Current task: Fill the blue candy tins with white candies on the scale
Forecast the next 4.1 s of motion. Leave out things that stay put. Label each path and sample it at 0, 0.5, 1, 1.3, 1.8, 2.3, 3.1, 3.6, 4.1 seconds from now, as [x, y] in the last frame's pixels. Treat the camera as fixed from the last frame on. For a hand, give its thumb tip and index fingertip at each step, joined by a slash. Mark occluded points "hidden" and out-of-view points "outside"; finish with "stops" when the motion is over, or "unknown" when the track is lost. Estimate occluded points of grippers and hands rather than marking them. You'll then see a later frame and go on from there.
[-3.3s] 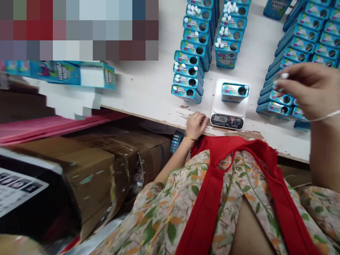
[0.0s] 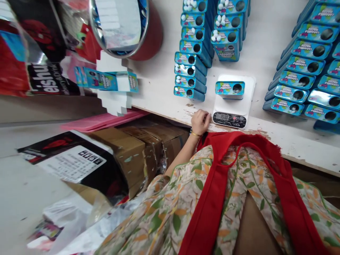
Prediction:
blue candy tin: [230, 90] [230, 90] [230, 90] [230, 90] [230, 90] [230, 90] [272, 33] outside outside
blue candy tin: [226, 45] [226, 45] [226, 45] [226, 45] [226, 45] [226, 45] [226, 45] [226, 45] [234, 55]
left hand: [209, 115]/[209, 117] [210, 115]/[209, 117] [210, 114]/[210, 116] [210, 114]/[210, 116] [210, 114]/[210, 116] [210, 114]/[211, 116] [263, 42]/[273, 23] outside [233, 58]/[233, 58]

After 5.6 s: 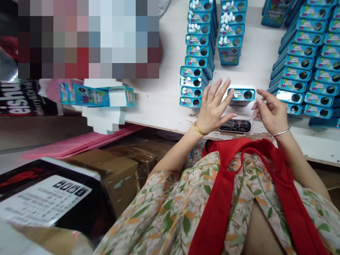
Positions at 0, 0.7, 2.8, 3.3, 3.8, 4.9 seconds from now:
left hand: [238, 116]/[236, 90] [248, 115]/[246, 91] unknown
right hand: [254, 98]/[253, 92] [257, 94]/[257, 85] outside unknown

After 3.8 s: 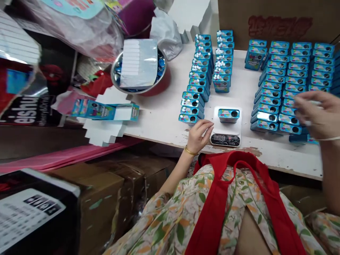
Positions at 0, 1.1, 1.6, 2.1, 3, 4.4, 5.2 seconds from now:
handful of white candies: hidden [259, 121] [255, 142] [252, 143] [256, 149] [257, 147] [259, 150]
left hand: [212, 128]/[214, 125] [211, 132]/[213, 129] [211, 125]/[212, 121] [237, 91]/[233, 94] [246, 141]/[249, 140] [224, 111]/[223, 110] [226, 113]/[223, 106]
right hand: [280, 102]/[281, 102] [254, 108]/[252, 115] [256, 131]/[249, 129] [252, 136]/[246, 135] [257, 139]/[253, 134] [258, 141]/[253, 137] [260, 143]/[255, 141]

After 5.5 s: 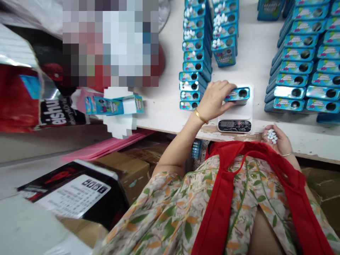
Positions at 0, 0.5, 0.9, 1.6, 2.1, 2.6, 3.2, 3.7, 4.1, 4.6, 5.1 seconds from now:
blue candy tin: [237, 95] [270, 22] [266, 22] stops
blue candy tin: [225, 52] [227, 54] [228, 57] [239, 97] [237, 96] stops
handful of white candies: [272, 136] [270, 139] [268, 137] [269, 140] [270, 146] [264, 140] [255, 125] [255, 129] [258, 132] [261, 137] [256, 127]
left hand: [237, 105]/[237, 90] [268, 23]/[270, 10] [236, 42]/[234, 37] [239, 97]/[238, 96] [266, 143]/[269, 137] [260, 135]/[262, 132] [238, 95]/[241, 95] [248, 105]/[252, 103] [266, 140]/[267, 137] [260, 133]/[261, 131] [245, 99]/[247, 100]
right hand: [272, 125]/[266, 130] [270, 125]/[264, 133] [267, 125]/[262, 133] [269, 128]/[262, 128] [272, 130]/[263, 127] [262, 126]/[255, 121] [253, 112]/[248, 108] [256, 115]/[249, 113] [268, 124]/[257, 123] [260, 121]/[251, 117] [258, 112]/[252, 110]

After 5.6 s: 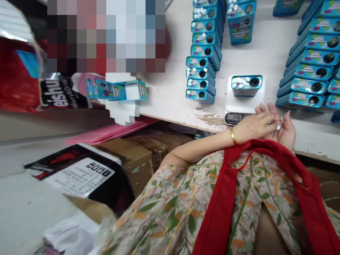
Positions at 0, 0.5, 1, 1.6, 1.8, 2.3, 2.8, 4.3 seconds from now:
left hand: [273, 128]/[275, 125] [272, 119]/[272, 118] [263, 94]/[265, 89] [266, 109]/[266, 106] [251, 90]/[251, 73] [253, 107]/[251, 78] [257, 107]/[260, 76] [249, 93]/[273, 70]
right hand: [286, 109]/[270, 106] [275, 117]/[271, 117] [277, 112]/[265, 112] [288, 112]/[266, 112] [290, 112]/[266, 112] [289, 111]/[266, 112] [297, 114]/[271, 115] outside

